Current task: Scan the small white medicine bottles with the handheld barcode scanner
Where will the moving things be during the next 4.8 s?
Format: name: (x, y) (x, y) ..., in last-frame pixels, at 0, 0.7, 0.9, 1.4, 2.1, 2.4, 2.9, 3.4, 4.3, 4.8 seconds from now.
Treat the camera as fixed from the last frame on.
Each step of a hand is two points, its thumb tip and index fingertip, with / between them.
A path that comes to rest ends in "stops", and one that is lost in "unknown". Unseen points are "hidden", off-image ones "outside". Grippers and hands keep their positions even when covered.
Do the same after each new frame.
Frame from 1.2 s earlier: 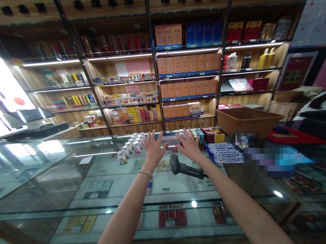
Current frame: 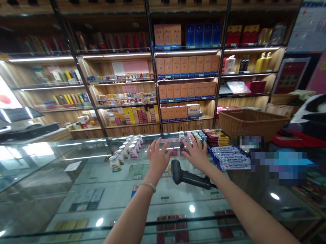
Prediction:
small white bottle with pink label: (182, 136) (182, 136) (182, 136) (182, 136) (178, 133) (177, 133) (174, 140) (174, 146) stops
left hand: (170, 150)/(168, 141) (171, 141)/(168, 133) (175, 137)/(172, 129) (180, 140)/(177, 134) (177, 136)/(176, 135) (175, 137)/(174, 136) (171, 144)/(171, 143) (171, 146)/(171, 147) (178, 152)/(173, 150) (175, 150)/(173, 150)
right hand: (183, 152)/(183, 141) (183, 134)/(184, 127) (184, 132)/(185, 127) (182, 133)/(182, 129) (178, 129)/(178, 128) (177, 128)/(176, 127) (176, 135)/(175, 135) (174, 156)/(175, 136) (181, 153)/(179, 137) (178, 154)/(179, 136)

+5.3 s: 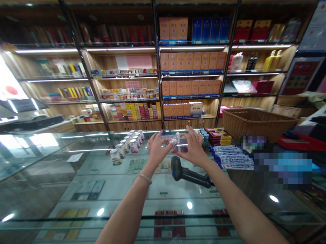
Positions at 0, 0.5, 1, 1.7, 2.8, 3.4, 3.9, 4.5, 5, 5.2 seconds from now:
black handheld barcode scanner: (188, 175) (188, 175) (188, 175) (188, 175) (187, 155) (188, 156) (187, 157) (185, 164) (181, 166) (180, 168)
small white bottle with pink label: (175, 141) (175, 146) (174, 142) (172, 142) (168, 142) stops
left hand: (172, 143)/(170, 142) (171, 146)/(170, 148) (174, 149)/(168, 133) (170, 147)/(167, 139) (166, 147)/(164, 140) stops
right hand: (177, 151)/(181, 135) (183, 146)/(179, 138) (185, 143)/(185, 139) (177, 157)/(179, 141) (189, 164)/(186, 156) (187, 166)/(184, 156) (187, 168)/(184, 157) (188, 169)/(188, 164) (185, 171)/(183, 161) (183, 174)/(183, 164)

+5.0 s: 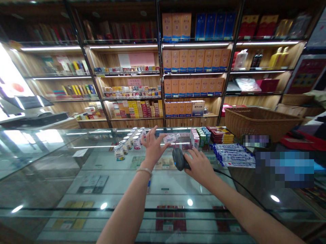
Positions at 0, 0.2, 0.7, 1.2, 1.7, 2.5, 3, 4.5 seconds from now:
black handheld barcode scanner: (183, 161) (182, 163) (187, 173) stops
small white bottle with pink label: (171, 138) (171, 139) (171, 139) (173, 139) (176, 141) (179, 143) (180, 143) (180, 138)
left hand: (169, 143)/(166, 136) (168, 143)/(166, 136) (169, 143)/(166, 136) (171, 145)/(169, 137) (173, 146)/(171, 139) (175, 143)/(175, 146) (182, 150)/(176, 141) (177, 143)/(176, 142)
right hand: (187, 168)/(185, 158) (184, 170)/(184, 161) (180, 176)/(182, 161) (182, 141)/(181, 134) (186, 142)/(183, 137) (186, 137)/(185, 139) (186, 135)/(188, 138) (182, 139)/(181, 134)

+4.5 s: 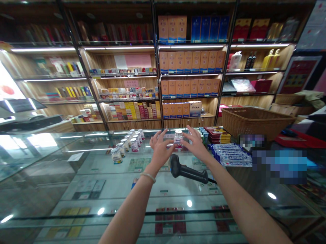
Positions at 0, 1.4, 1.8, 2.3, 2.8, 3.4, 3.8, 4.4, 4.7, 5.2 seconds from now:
small white bottle with pink label: (178, 140) (130, 153) (130, 161) (130, 162) (131, 161) (131, 155) (131, 153) (132, 153) (131, 149) (131, 149)
left hand: (175, 144)/(174, 143) (125, 162)/(127, 161) (127, 168)/(128, 167) (127, 168)/(124, 161) (126, 168)/(128, 156) (126, 161)/(127, 151) (126, 158)/(129, 149) (127, 158)/(129, 146) (130, 160)/(128, 144) (125, 158)/(124, 144)
right hand: (180, 140)/(179, 135) (134, 156)/(134, 155) (135, 163)/(136, 162) (138, 165)/(137, 152) (139, 165)/(133, 155) (138, 160)/(134, 150) (139, 158)/(135, 148) (139, 157)/(135, 147) (138, 158)/(136, 143) (138, 157)/(135, 142)

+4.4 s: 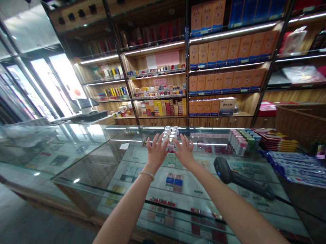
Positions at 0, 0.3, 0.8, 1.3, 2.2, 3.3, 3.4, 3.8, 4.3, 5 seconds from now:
left hand: (167, 150)/(169, 139) (170, 152)/(169, 137) (167, 150)/(167, 137) (172, 146)/(170, 133) (212, 142)/(210, 129) (230, 138)/(227, 125) (233, 141)/(232, 127) (236, 144)/(239, 134) (238, 144)/(241, 139) (237, 142)/(238, 142)
right hand: (177, 151)/(173, 140) (176, 151)/(175, 137) (177, 150)/(175, 136) (184, 148)/(182, 132) (230, 142)/(230, 126) (245, 144)/(246, 129) (245, 145)/(246, 130) (245, 145)/(244, 133) (246, 144)/(243, 137) (245, 145)/(242, 142)

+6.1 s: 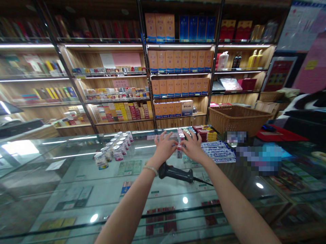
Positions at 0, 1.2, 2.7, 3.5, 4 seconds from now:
black handheld barcode scanner: (175, 173) (175, 173) (175, 173) (175, 173) (169, 168)
slim pink and white pack: (180, 145) (171, 144) (170, 145) (155, 144) (155, 145)
left hand: (176, 147)/(177, 145) (166, 146)/(165, 146) (163, 147)/(163, 143) (149, 148)/(148, 146) (149, 150)/(148, 147)
right hand: (180, 147)/(180, 146) (179, 146)/(177, 138) (178, 145)/(177, 142) (162, 185)/(166, 155) (170, 175)/(170, 168)

